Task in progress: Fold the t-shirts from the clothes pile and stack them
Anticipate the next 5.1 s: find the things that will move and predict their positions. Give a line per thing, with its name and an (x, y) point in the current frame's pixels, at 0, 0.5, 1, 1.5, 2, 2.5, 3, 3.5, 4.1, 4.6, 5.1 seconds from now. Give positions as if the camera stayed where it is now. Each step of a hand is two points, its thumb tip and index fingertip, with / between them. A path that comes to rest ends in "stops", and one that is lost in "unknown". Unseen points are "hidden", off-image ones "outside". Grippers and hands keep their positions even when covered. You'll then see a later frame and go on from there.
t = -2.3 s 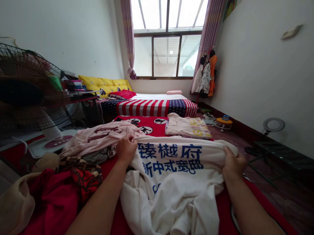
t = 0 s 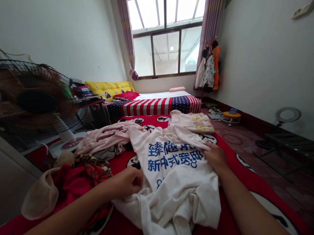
white t-shirt with blue lettering: (172, 174) (170, 173) (170, 173) (171, 170) (172, 174) (171, 169) (168, 174) (172, 176) (176, 182) (179, 179) (179, 175)
left hand: (138, 191)/(142, 189) (144, 154)/(144, 154) (127, 140)/(127, 135) (158, 137)/(150, 129) (156, 140)/(155, 139) (155, 133)/(150, 122) (134, 187)/(135, 188) (118, 207)/(128, 199) (125, 192)/(131, 192) (175, 155)/(171, 146) (174, 155)/(171, 145)
right hand: (203, 148)/(201, 144) (202, 147)/(201, 145) (223, 143)/(226, 138) (204, 140)/(212, 130) (195, 143)/(196, 139) (197, 135)/(207, 124) (221, 197)/(208, 185) (253, 185)/(248, 179) (265, 207)/(256, 199) (208, 155)/(208, 147) (171, 131)/(170, 131)

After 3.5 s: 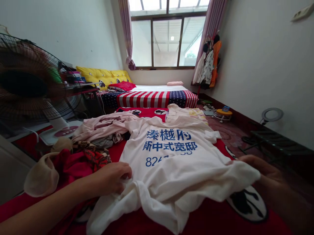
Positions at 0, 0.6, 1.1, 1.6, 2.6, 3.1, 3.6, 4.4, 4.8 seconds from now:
white t-shirt with blue lettering: (169, 162) (173, 167) (174, 166) (174, 163) (172, 158) (168, 154) (168, 157) (168, 158) (166, 156)
left hand: (119, 188)/(127, 182) (126, 175)/(131, 176) (171, 145)/(168, 137) (171, 145)/(168, 136) (170, 144)/(167, 135) (169, 145)/(167, 135) (154, 134)/(158, 132) (118, 118)/(119, 121) (116, 113)/(116, 113)
right hand: (238, 168)/(234, 164) (245, 186)/(239, 180) (201, 146)/(201, 139) (169, 123)/(167, 123) (161, 117)/(160, 115) (133, 122)/(134, 121) (156, 126)/(157, 125) (156, 130)/(155, 129) (154, 132)/(155, 129)

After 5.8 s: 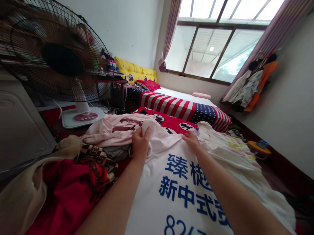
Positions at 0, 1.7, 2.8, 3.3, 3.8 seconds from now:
white t-shirt with blue lettering: (194, 202) outside outside (216, 220) (212, 203)
left hand: (150, 127)/(150, 128) (134, 230)/(132, 228) outside (196, 186)/(189, 165) unknown

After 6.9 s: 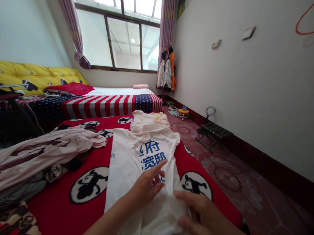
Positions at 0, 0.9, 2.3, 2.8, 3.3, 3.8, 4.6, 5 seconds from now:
white t-shirt with blue lettering: (145, 176) (143, 171) (146, 170) (147, 173) (143, 174) (137, 175) (141, 177) (138, 170)
left hand: (159, 185)/(167, 162) (161, 196)/(170, 190) (162, 180)/(163, 165) (169, 196)/(172, 194) (170, 204)/(172, 198) (166, 206)/(172, 203) (147, 162)/(151, 162) (144, 129)/(145, 125)

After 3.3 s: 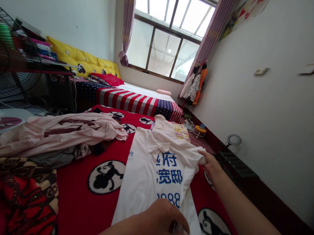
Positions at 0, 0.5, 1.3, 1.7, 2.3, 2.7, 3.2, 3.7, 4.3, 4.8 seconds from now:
white t-shirt with blue lettering: (158, 188) (153, 187) (156, 191) (153, 181) (155, 183) (158, 200) (158, 215) (159, 218) (156, 217) (156, 215)
left hand: outside outside (168, 178)/(170, 178) (167, 138)/(169, 135) (171, 132)/(168, 130) (163, 153)/(163, 153) (160, 222)/(166, 219) (166, 233)/outside (168, 212)/(171, 203) (162, 174)/(163, 165)

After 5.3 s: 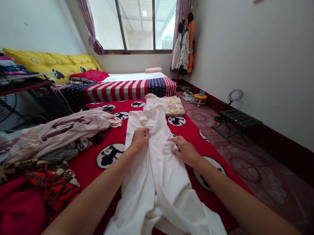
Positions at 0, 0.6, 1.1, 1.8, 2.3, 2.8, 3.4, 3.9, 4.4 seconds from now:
white t-shirt with blue lettering: (155, 171) (156, 172) (150, 171) (149, 137) (149, 171) (149, 169) (141, 168) (138, 164) (143, 166)
left hand: (149, 135)/(150, 130) (126, 168)/(136, 161) (121, 229)/(141, 205) (133, 146)/(137, 148) (126, 197)/(134, 195) (128, 196)/(127, 175) (127, 200)/(135, 196) (136, 185)/(133, 158) (138, 199)/(133, 158)
right hand: (174, 149)/(170, 140) (196, 179)/(185, 170) (187, 201)/(171, 193) (167, 142)/(165, 141) (176, 171)/(172, 166) (131, 159)/(130, 158) (135, 145)/(137, 145) (134, 179)/(121, 179) (156, 178)/(156, 178)

